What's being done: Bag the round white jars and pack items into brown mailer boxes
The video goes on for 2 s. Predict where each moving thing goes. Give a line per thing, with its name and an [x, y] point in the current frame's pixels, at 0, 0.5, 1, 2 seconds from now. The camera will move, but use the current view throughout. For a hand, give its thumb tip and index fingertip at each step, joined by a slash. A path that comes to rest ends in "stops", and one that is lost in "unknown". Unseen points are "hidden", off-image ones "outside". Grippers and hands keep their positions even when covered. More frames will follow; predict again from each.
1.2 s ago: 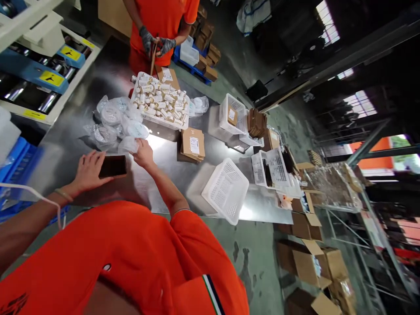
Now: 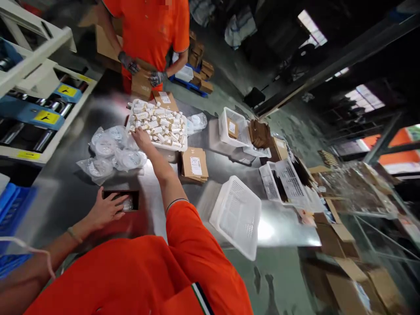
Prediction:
bagged round white jar: [127, 204] hidden hidden [124, 192]
left hand: [121, 210]/[123, 210] [130, 207]/[128, 206] [124, 206]/[124, 208] [112, 186]/[114, 183]
right hand: [138, 136]/[135, 135] [133, 205]/[131, 202] [137, 197]/[133, 192] [132, 198]/[134, 184]

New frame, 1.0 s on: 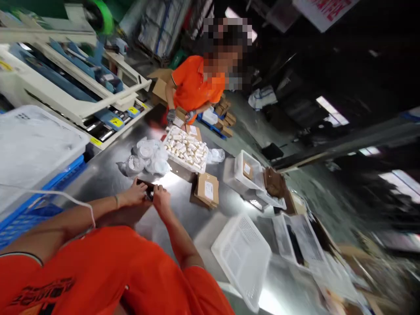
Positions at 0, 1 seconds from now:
left hand: [145, 198]/[143, 199] [142, 177]/[140, 178]

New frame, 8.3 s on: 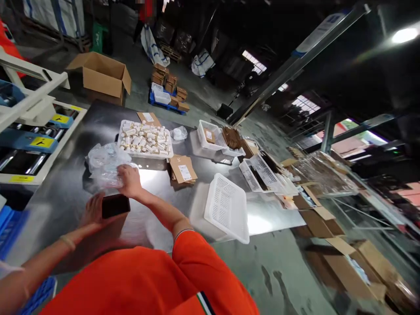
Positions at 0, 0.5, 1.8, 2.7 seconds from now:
brown mailer box: [112, 218] [124, 211] [125, 208] [119, 217]
bagged round white jar: [112, 179] [119, 204] hidden hidden
left hand: [116, 211]/[109, 192] [122, 208]/[122, 195] [128, 208]/[125, 209] [123, 213]/[125, 207]
right hand: [115, 183]/[114, 170] [119, 206]/[124, 202] [132, 201]/[131, 201] [125, 212]/[124, 212]

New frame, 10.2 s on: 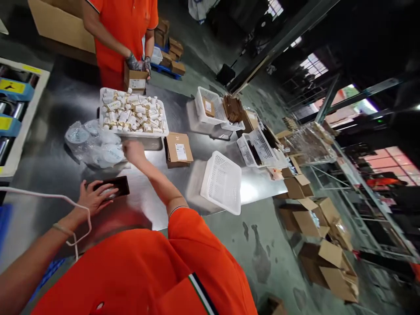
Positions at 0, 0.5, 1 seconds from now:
left hand: [109, 197]/[116, 190] [112, 197]/[112, 200] [112, 194]/[111, 195]
right hand: [121, 153]/[121, 153] [136, 128]/[128, 123] [108, 193]/[112, 187]

